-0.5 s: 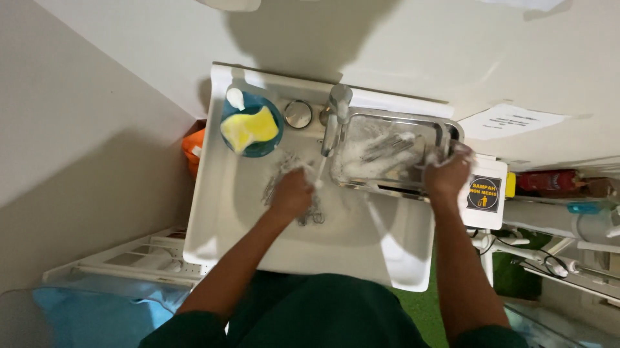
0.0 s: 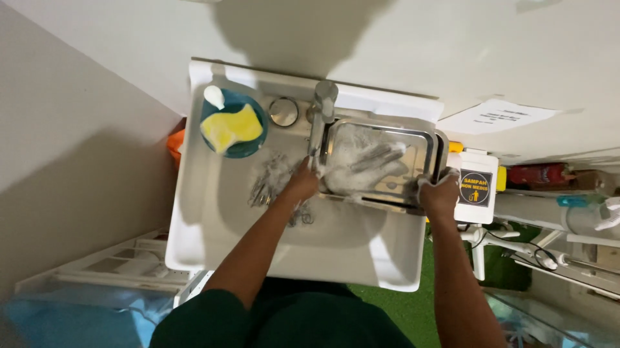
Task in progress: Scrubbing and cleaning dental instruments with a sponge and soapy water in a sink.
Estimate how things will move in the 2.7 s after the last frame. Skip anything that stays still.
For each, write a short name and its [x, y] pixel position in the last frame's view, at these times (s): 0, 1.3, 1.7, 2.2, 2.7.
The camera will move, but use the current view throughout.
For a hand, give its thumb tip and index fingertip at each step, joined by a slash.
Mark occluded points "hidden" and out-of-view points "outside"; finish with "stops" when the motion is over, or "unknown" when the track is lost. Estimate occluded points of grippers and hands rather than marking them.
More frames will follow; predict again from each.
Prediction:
stainless steel instrument tray: [381, 165] [319, 183] [318, 185] [320, 181] [310, 187]
left hand: [312, 184]/[314, 176] [281, 191]/[280, 195] [274, 192]/[274, 192] [275, 189]/[274, 191] [271, 197]/[271, 198]
right hand: [421, 177]/[437, 177] [308, 181]/[307, 153] [328, 187]/[338, 161] [335, 170]/[336, 159] [310, 189]/[311, 163]

